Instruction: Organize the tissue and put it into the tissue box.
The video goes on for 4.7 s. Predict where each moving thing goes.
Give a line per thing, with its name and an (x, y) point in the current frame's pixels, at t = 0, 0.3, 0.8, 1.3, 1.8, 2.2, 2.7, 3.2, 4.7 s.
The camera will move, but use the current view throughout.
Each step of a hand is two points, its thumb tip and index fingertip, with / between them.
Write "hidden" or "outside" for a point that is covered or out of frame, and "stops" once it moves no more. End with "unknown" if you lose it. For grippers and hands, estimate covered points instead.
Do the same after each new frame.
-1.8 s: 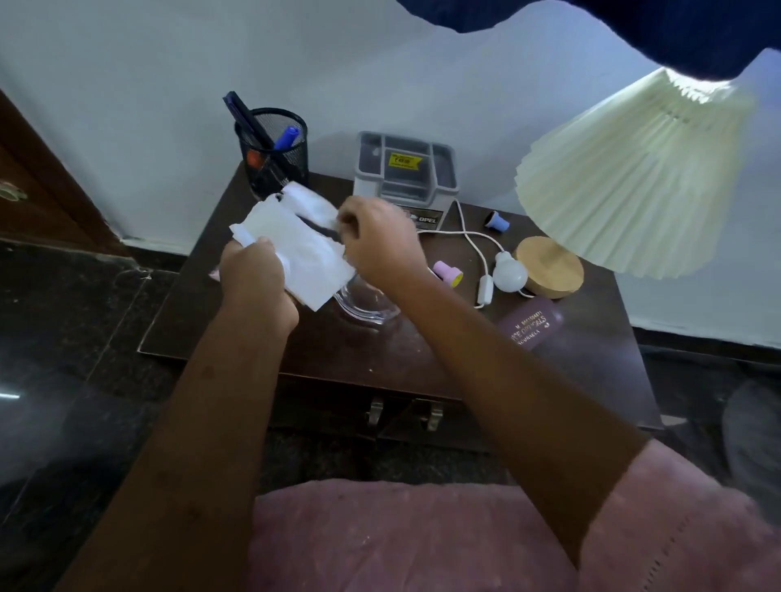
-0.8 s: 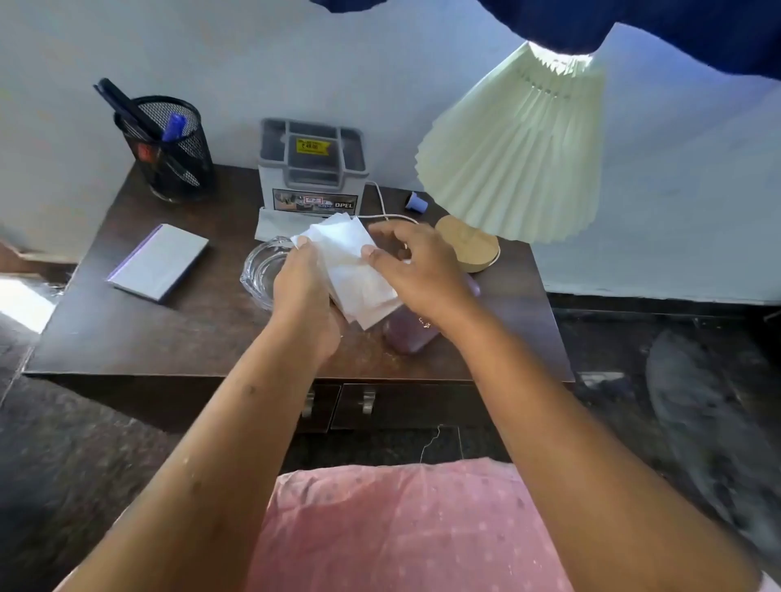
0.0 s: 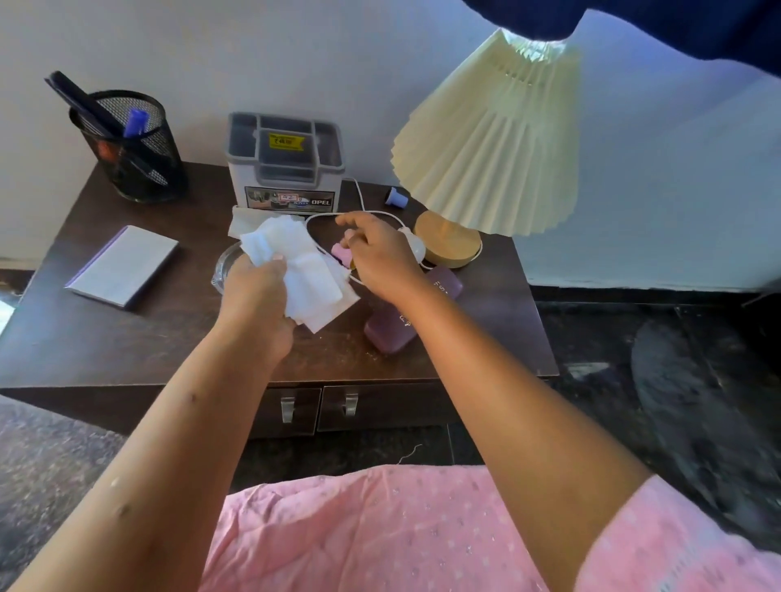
stack of white tissues: (299, 271) (297, 265) (298, 265) (296, 265) (287, 259) (298, 263) (303, 263) (313, 276) (330, 266)
single white tissue: (253, 221) (253, 221) (253, 221) (254, 215) (302, 194) (340, 215) (335, 282) (309, 267) hidden
left hand: (283, 252)/(274, 239) (282, 249)/(270, 236) (279, 251)/(273, 237) (276, 250)/(274, 236) (268, 245)/(258, 236) (276, 246)/(266, 238) (294, 256)/(299, 252) (296, 249)/(314, 236) (310, 243)/(319, 240)
right hand: (354, 233)/(337, 219) (310, 251)/(294, 237) (301, 283)/(298, 228) (301, 269)/(295, 231) (333, 208)/(323, 191) (349, 218)/(342, 211) (378, 252)/(355, 247) (324, 215)/(338, 184) (334, 243)/(329, 235)

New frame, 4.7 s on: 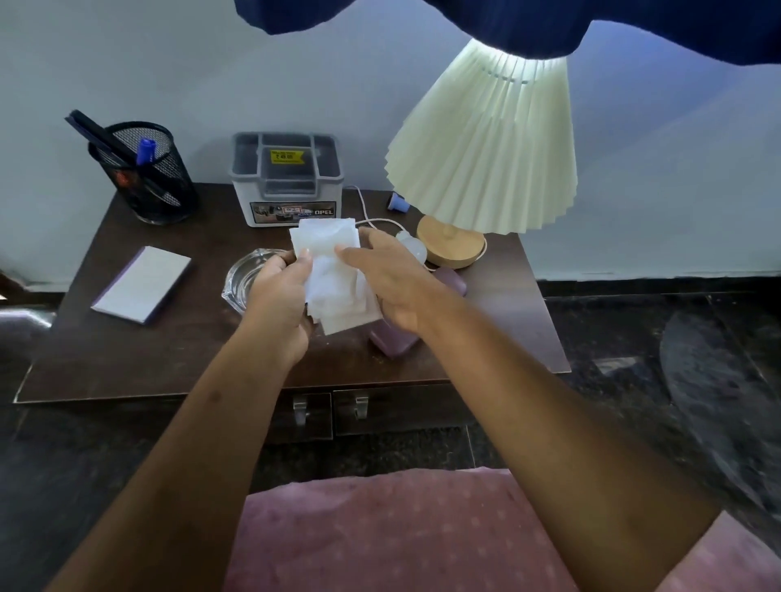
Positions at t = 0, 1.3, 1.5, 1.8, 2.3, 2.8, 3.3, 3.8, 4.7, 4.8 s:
stack of white tissues: (333, 275) (304, 277) (311, 272) (309, 264) (300, 242) (319, 237) (320, 241) (322, 245) (324, 182) (323, 151)
left hand: (312, 254)/(321, 250) (289, 262)/(294, 254) (296, 260)/(304, 252) (303, 261)/(299, 254) (287, 237)/(275, 231) (310, 241)/(296, 226) (313, 240)/(304, 223) (305, 239)/(320, 226) (317, 192)/(330, 176) (320, 175)/(327, 149)
right hand: (336, 252)/(331, 244) (316, 266)/(325, 224) (330, 255)/(333, 222) (310, 265)/(307, 248) (319, 262)/(320, 245) (345, 264)/(319, 225) (335, 271)/(316, 212) (339, 273)/(319, 213) (327, 214)/(323, 185) (330, 189)/(321, 158)

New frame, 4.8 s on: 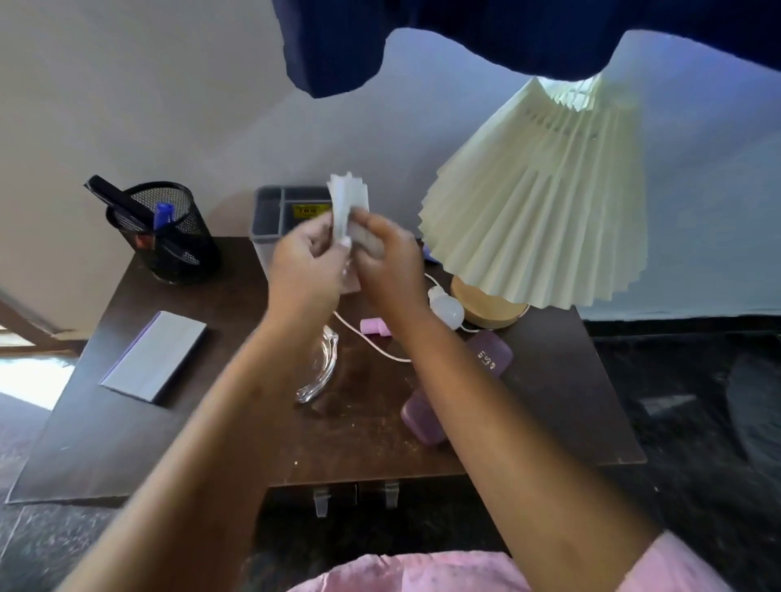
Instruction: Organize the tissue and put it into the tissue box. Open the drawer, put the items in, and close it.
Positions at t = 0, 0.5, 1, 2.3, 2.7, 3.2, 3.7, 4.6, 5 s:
stack of white tissues: (348, 214) (331, 142) (302, 176) (311, 201) stops
purple glasses case: (464, 381) (464, 381) (464, 381) (464, 381) (464, 381) (464, 381) (464, 381) (466, 389) (507, 361)
left hand: (344, 237)/(352, 208) (335, 172)/(328, 145) (299, 197)/(284, 169) (307, 212)/(292, 168) (297, 198)/(289, 167) (283, 203)/(279, 168) (296, 316)/(286, 298) (343, 388)/(337, 375) (344, 390)/(339, 371)
right hand: (356, 249)/(346, 215) (353, 199)/(335, 153) (331, 201)/(305, 194) (334, 198)/(332, 163) (331, 191)/(330, 168) (343, 211)/(345, 160) (354, 315)/(349, 273) (398, 438)/(419, 366) (409, 390)/(420, 340)

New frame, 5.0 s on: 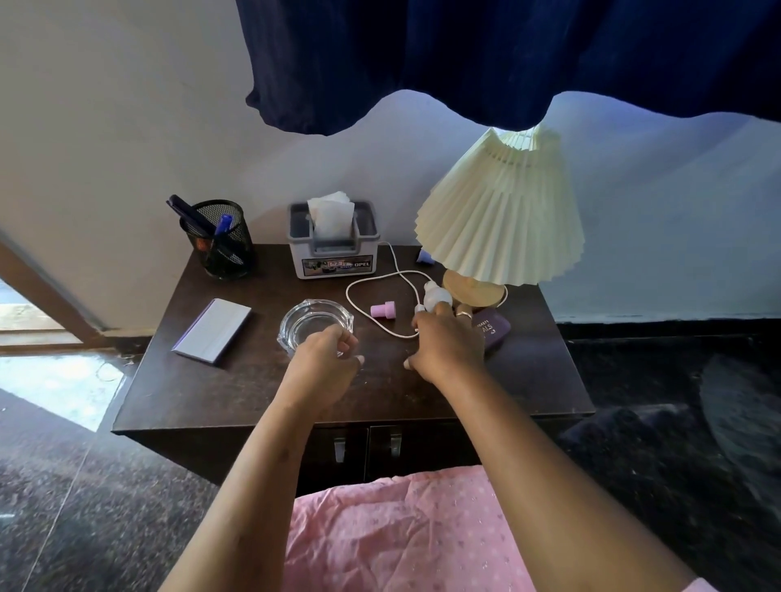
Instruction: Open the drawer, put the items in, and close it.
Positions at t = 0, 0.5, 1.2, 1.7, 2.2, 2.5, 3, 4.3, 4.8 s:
purple glasses case: (483, 332) (466, 343) stops
right dark wooden cabinet door: (439, 444) (439, 444) (480, 457) (483, 455) (481, 453) (483, 444) (478, 449) (549, 508) (593, 537)
left hand: (360, 350)/(355, 339) (357, 437)/(357, 446) (373, 448)/(369, 441) (388, 453)/(375, 441) (387, 446)/(375, 445) (392, 446)/(379, 436) (386, 458)/(372, 446) outside unknown
right hand: (408, 354)/(417, 318) (372, 406)/(384, 419) (399, 508)/(404, 450) (395, 502)/(394, 460) (398, 501)/(398, 464) (401, 474)/(398, 455) (410, 516)/(397, 459) (533, 545)/(536, 515) (650, 556)/(636, 523)

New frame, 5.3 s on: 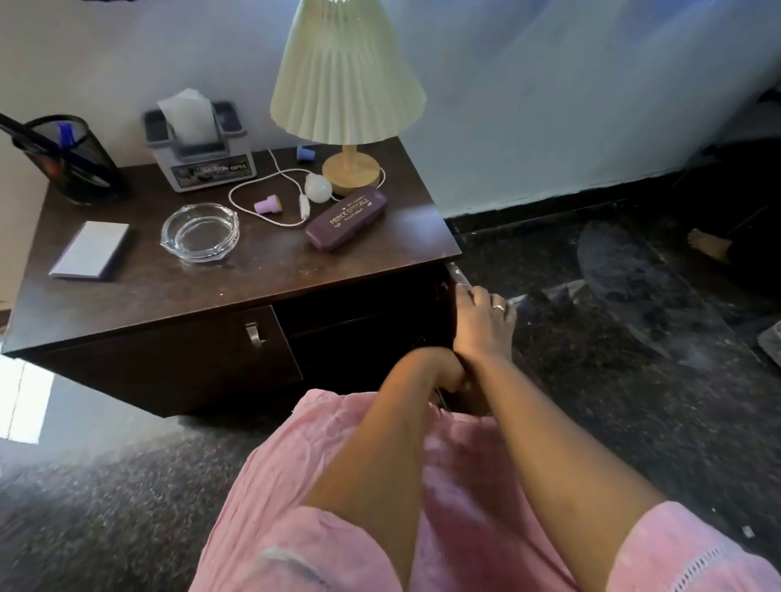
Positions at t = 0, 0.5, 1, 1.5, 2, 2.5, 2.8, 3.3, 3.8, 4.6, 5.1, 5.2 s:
purple glasses case: (347, 219) (347, 219) (347, 219) (347, 219) (347, 219) (347, 219) (347, 219) (347, 219) (347, 219) (365, 222) (411, 300) (411, 329)
left dark wooden cabinet door: (171, 360) (174, 360) (162, 384) (126, 411) (102, 416) (68, 469) (27, 483) (39, 496) (55, 479) stops
left hand: (464, 382)/(464, 387) (236, 340)/(243, 350) (246, 350)/(201, 382) (164, 433)/(144, 424) (119, 450)/(61, 409) (41, 490)/outside (23, 482)/outside (112, 421)/(34, 387) (236, 257)/(226, 236) (356, 242)/(361, 237) (411, 313)/(413, 328) (416, 347)/(418, 354)
right hand: (465, 322)/(462, 285) (275, 340)/(284, 303) (304, 363)/(265, 368) (242, 428)/(227, 430) (174, 469)/(150, 468) (136, 488)/(95, 458) (147, 478)/(118, 441) (138, 424)/(113, 393) (243, 250)/(239, 240) (355, 256)/(368, 255) (398, 339)/(418, 312) (407, 364)/(415, 334)

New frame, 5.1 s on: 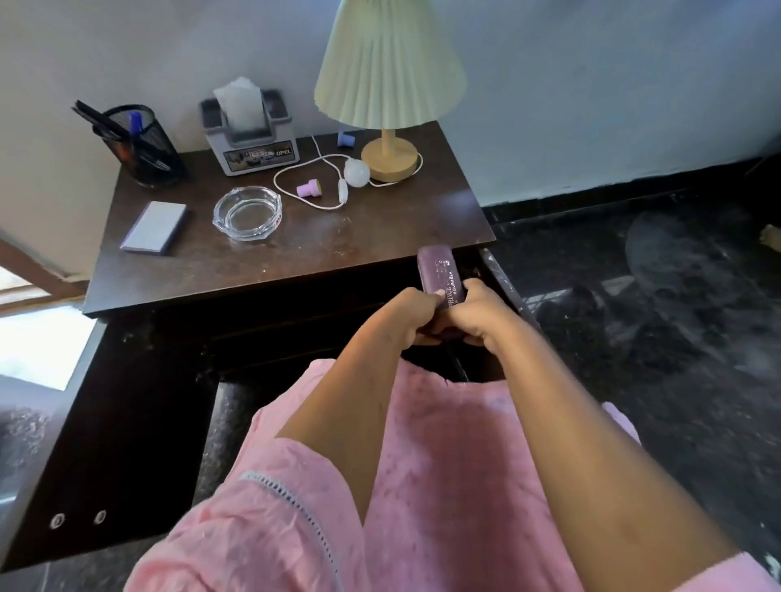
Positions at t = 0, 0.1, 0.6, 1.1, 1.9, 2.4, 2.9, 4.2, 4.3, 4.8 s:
purple glasses case: (441, 283) (440, 312) (412, 307) hidden hidden hidden hidden hidden hidden hidden
white light bulb: (356, 172) (356, 172) (356, 172) (356, 172) (356, 172) (356, 172) (356, 172) (335, 203) (310, 221) (324, 283)
left hand: (440, 295)/(441, 311) (443, 329)/(445, 337) (417, 333)/(419, 339) (406, 286)/(411, 293) (397, 300)/(392, 289) (318, 310)/(330, 310) (308, 250)/(307, 236) (307, 220)/(313, 218) (303, 213)/(321, 215) (327, 266)/(331, 275)
right hand: (426, 320)/(447, 295) (433, 344)/(443, 317) (403, 342)/(420, 330) (407, 290)/(416, 289) (412, 294)/(428, 279) (320, 303)/(331, 308) (346, 240)/(355, 195) (326, 197)/(346, 195) (309, 214)/(324, 215) (318, 286)/(323, 282)

